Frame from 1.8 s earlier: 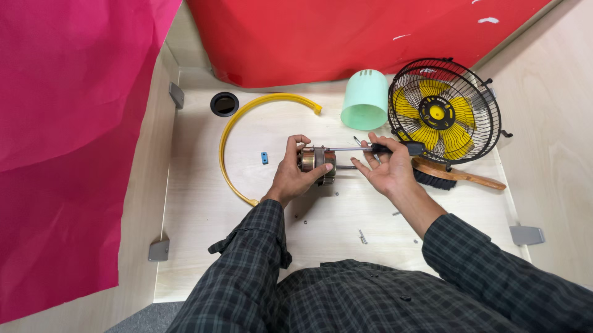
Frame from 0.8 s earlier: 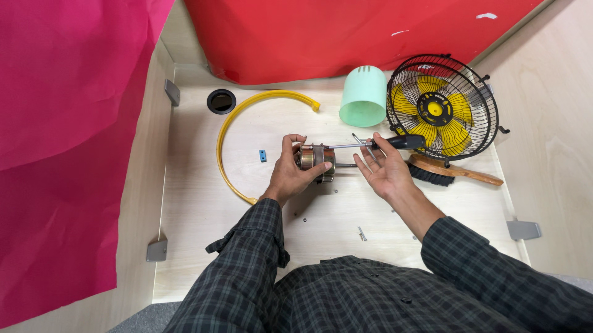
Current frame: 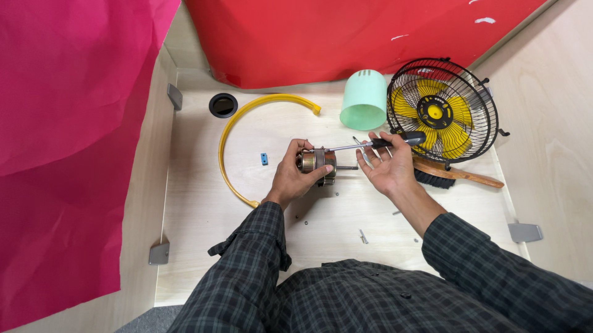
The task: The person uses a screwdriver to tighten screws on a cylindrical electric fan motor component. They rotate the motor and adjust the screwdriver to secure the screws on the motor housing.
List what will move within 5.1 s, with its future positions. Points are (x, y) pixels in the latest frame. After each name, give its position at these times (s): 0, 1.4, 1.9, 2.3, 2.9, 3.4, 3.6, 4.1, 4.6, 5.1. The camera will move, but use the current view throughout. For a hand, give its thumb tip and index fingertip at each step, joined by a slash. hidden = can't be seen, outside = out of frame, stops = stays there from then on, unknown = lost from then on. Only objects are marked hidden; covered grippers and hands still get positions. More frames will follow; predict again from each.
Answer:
right hand: (383, 137)/(382, 137) (379, 137)/(377, 138) (383, 135)/(381, 136) (378, 132)/(375, 130) (380, 130)/(380, 130) (378, 134)/(380, 137) (379, 139)/(379, 136) (380, 140)/(380, 139) (380, 140)/(380, 142) (373, 137)/(370, 142)

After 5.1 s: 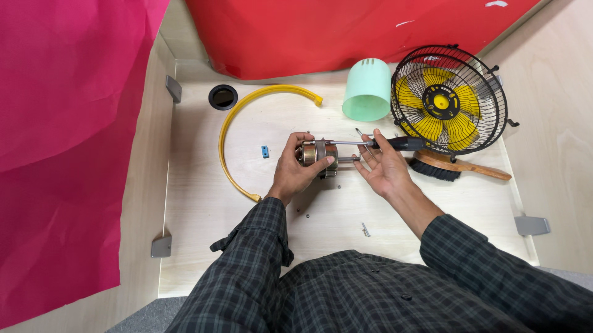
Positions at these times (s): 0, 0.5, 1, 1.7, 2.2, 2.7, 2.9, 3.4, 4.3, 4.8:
cylindrical metal fan motor: (319, 156) (319, 156) (319, 156) (319, 158) (322, 159) (321, 160) (321, 160) (322, 162) (326, 167) (325, 168)
left hand: (333, 160)/(313, 140) (333, 160)/(314, 140) (333, 160)/(314, 142) (310, 138)/(312, 140) (313, 145)/(312, 144) (313, 147)/(311, 145) (313, 146)/(312, 144) (313, 147)/(314, 147) (319, 154)/(319, 154) (315, 155)/(317, 155)

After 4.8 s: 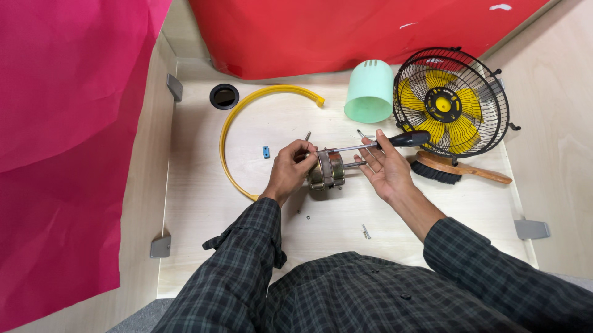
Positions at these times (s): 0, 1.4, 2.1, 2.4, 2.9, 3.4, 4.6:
black-handled screwdriver: (382, 144) (380, 142) (380, 145) (380, 142) (385, 151) (393, 147) (380, 175)
left hand: (316, 156)/(317, 156) (339, 178)/(317, 146) (333, 163)/(311, 144) (332, 167)/(315, 150) (336, 197)/(312, 137) (333, 186)/(308, 140) (287, 166)/(294, 153)
right hand: (379, 133)/(374, 139) (379, 136)/(373, 134) (376, 139)/(375, 140) (376, 134)/(378, 145) (387, 142)/(386, 146) (384, 144)/(389, 137) (358, 179)/(368, 175)

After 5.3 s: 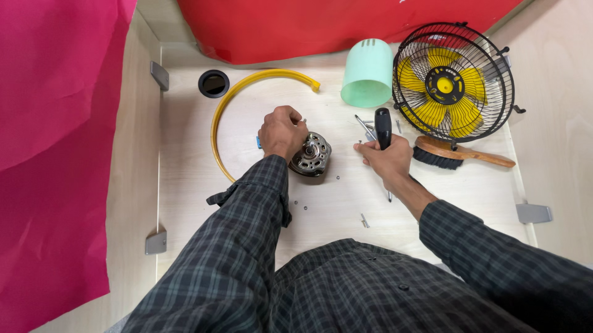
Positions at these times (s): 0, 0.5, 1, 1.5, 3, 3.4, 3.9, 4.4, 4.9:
black-handled screwdriver: (385, 150) (369, 149) (390, 124) (390, 125) (354, 145) (351, 146) (351, 149) (347, 152) (354, 145)
small silver screw: (359, 142) (342, 148) (337, 152) stops
left hand: (302, 127)/(298, 123) (298, 125)/(298, 126) (294, 124)/(293, 129) (285, 127)/(281, 127) (307, 183)/(308, 179) (311, 184)/(312, 178) stops
right hand: (358, 146)/(368, 152) (344, 152)/(356, 154) (385, 129)/(387, 131) (387, 126)/(387, 118) (332, 162)/(347, 143) (326, 159)/(343, 144) (326, 164)/(342, 151) (324, 162)/(341, 154) (332, 154)/(345, 146)

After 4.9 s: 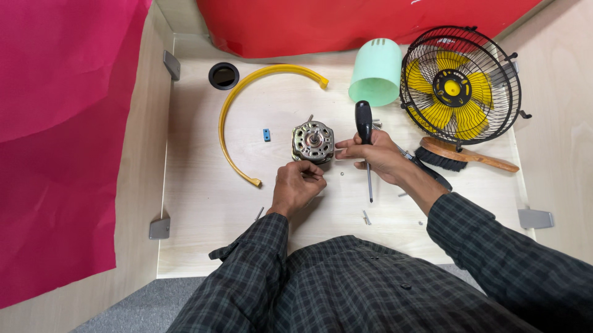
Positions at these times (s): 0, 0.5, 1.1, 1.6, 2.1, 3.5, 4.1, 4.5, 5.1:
cylindrical metal fan motor: (313, 143) (313, 144) (325, 129) (338, 128) (338, 123) stops
black-handled screwdriver: (366, 146) (348, 138) (365, 139) (379, 139) (380, 141) (372, 144) stops
left hand: (321, 182)/(320, 176) (305, 170)/(296, 158) (312, 144)/(303, 124) (322, 134)/(313, 120) (316, 150)/(309, 138) (332, 143)/(324, 134) (330, 144)/(322, 133) (329, 141)/(326, 133) (331, 139)/(327, 136)
right hand: (343, 154)/(356, 146) (319, 144)/(331, 134) (346, 121)/(344, 127) (358, 135)/(368, 138) (372, 140)/(373, 136) (349, 141)/(351, 141) (347, 139)/(348, 141) stops

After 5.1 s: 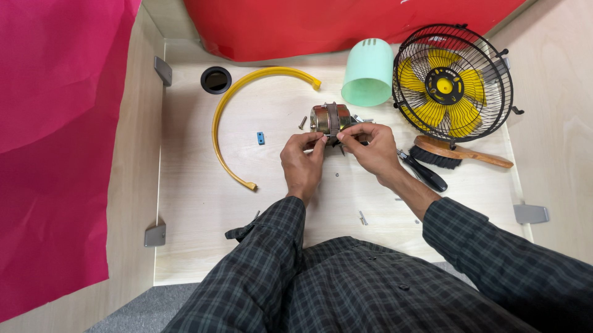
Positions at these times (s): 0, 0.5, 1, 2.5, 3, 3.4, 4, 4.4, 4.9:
black-handled screwdriver: (366, 143) (366, 143) (366, 143) (366, 143) (366, 143) (366, 143) (366, 143) (366, 143) (370, 155)
right hand: (339, 137)/(341, 137) (339, 137)/(340, 136) (339, 137)/(341, 135) (338, 137)/(340, 136) (339, 136)/(340, 135) (339, 136)/(340, 135) (339, 137)/(340, 136) (339, 135)/(339, 135) (361, 143)/(369, 132)

